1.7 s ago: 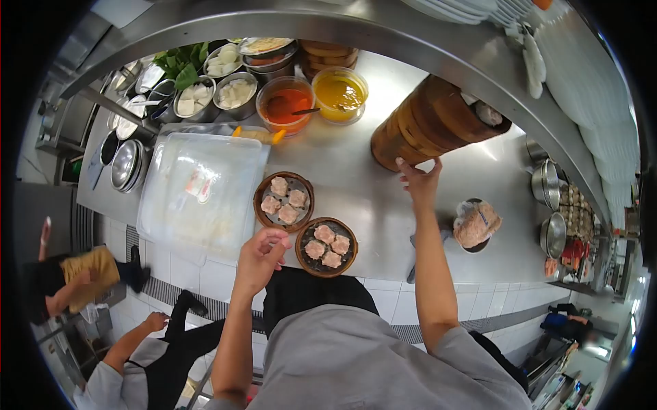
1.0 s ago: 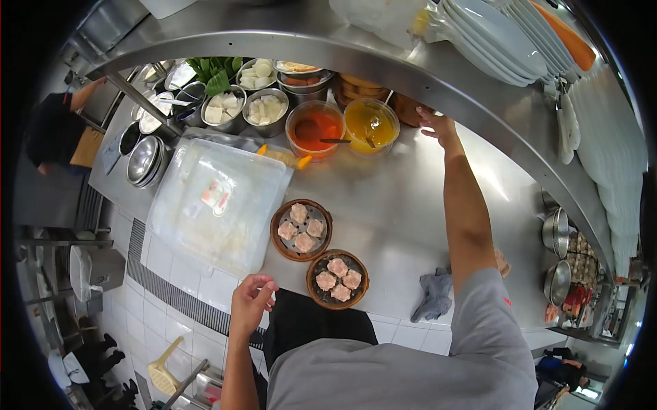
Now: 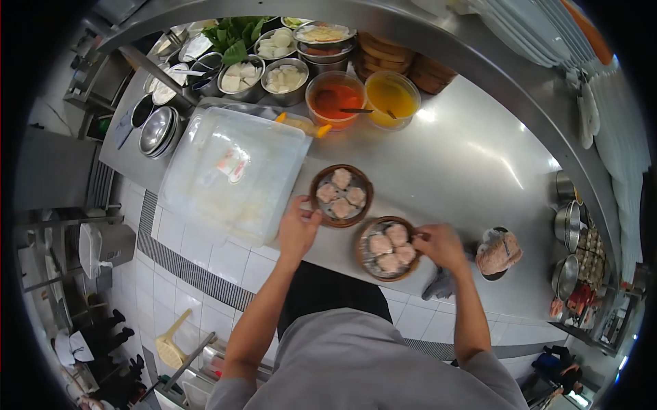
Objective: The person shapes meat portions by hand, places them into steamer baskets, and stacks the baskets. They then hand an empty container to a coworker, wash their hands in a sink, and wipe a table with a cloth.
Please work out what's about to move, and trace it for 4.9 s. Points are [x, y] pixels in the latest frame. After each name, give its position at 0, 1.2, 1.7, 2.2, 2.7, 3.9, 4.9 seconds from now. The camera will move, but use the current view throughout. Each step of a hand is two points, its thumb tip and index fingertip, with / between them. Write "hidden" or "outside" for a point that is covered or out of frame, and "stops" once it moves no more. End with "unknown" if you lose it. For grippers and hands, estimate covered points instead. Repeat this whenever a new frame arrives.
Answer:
bamboo steamer basket with dumplings: [341, 195] [408, 182] [408, 182] [408, 182] hidden hidden hidden
bamboo steamer basket with dumplings: [389, 248] [438, 175] [438, 175] [438, 175] hidden hidden hidden
clear plastic container: [234, 172] [234, 172] [234, 172] [216, 194] [195, 253] [90, 391] [117, 383]
left hand: [318, 209]/[308, 197] [209, 236]/[205, 246] [219, 224]/[208, 234] [198, 252]/[205, 248] [176, 301]/[180, 290] [113, 408]/[114, 405] [126, 393]/[129, 392]
right hand: [416, 238]/[418, 234] [425, 216]/[399, 221] [429, 173]/[420, 168] [473, 157]/[471, 150] [278, 226]/[282, 198] [106, 240]/[101, 237] [107, 269]/[108, 269]

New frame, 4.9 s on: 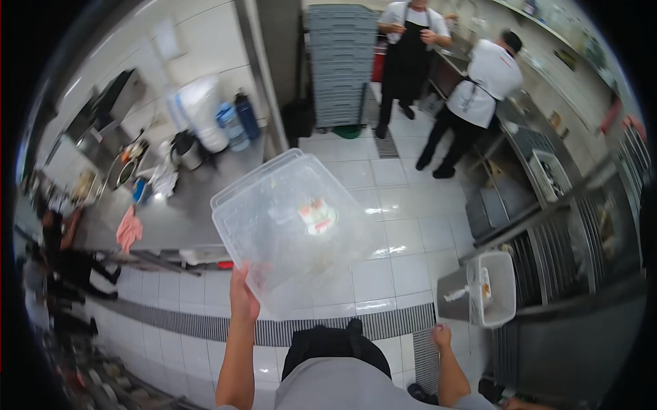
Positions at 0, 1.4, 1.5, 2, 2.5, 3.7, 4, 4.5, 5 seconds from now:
clear plastic container: [295, 232] [177, 311] [187, 304] [375, 316] [475, 242] [432, 83] [426, 87] [432, 89] hidden
left hand: [242, 265]/[249, 256] [155, 353]/[157, 340] [161, 342]/[164, 328] [307, 319]/[315, 308] [416, 234]/[420, 233] [411, 81]/[407, 85] [407, 82]/[405, 88] [443, 108]/[435, 114] [499, 266]/[489, 269]
right hand: [433, 325]/[435, 322] [356, 333]/[359, 328] [373, 343]/[376, 339] [415, 378]/[415, 379] [449, 384]/[448, 384] [460, 327]/[464, 326] [443, 349]/[445, 351] [406, 391]/[408, 393] outside

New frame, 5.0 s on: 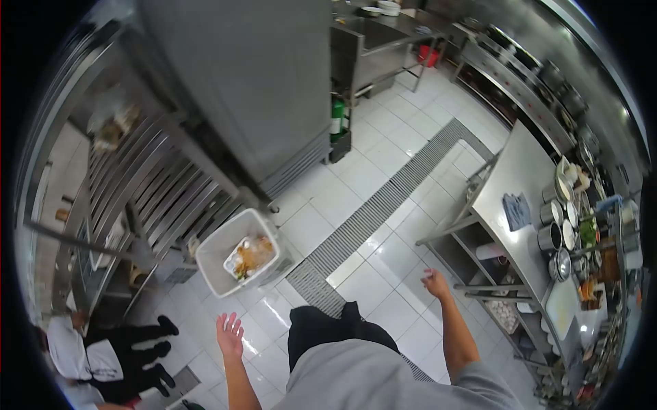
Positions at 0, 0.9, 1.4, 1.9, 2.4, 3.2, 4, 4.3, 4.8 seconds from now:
left hand: [215, 315]/[224, 311] [406, 90]/[407, 94] [398, 38]/[396, 41] [354, 23]/[352, 25] [342, 20]/[342, 20] [340, 27]/[345, 31] [342, 27]/[345, 27] [349, 26]/[353, 27] [344, 26]/[347, 29]
right hand: [421, 277]/[424, 269] [465, 172]/[466, 176] [462, 92]/[462, 95] [421, 48]/[421, 50] [363, 22]/[361, 23] [343, 22]/[340, 26] [344, 19]/[344, 22] [347, 17]/[345, 21] [343, 20]/[341, 20]

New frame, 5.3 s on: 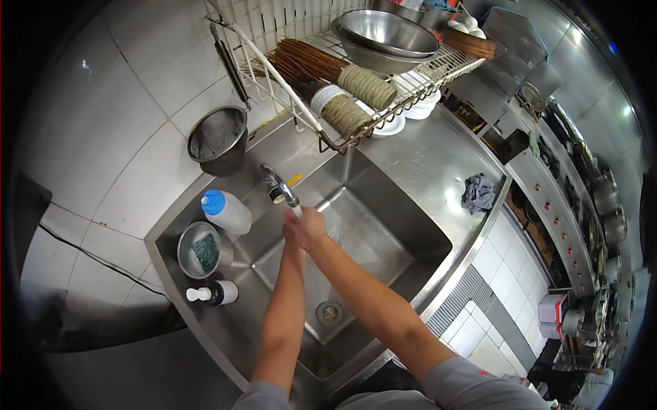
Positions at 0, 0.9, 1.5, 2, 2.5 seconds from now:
left hand: [296, 203]/[303, 207] [306, 225]/[302, 223] [467, 350]/[482, 341] outside outside
right hand: [293, 208]/[286, 205] [379, 298]/[380, 274] outside outside outside

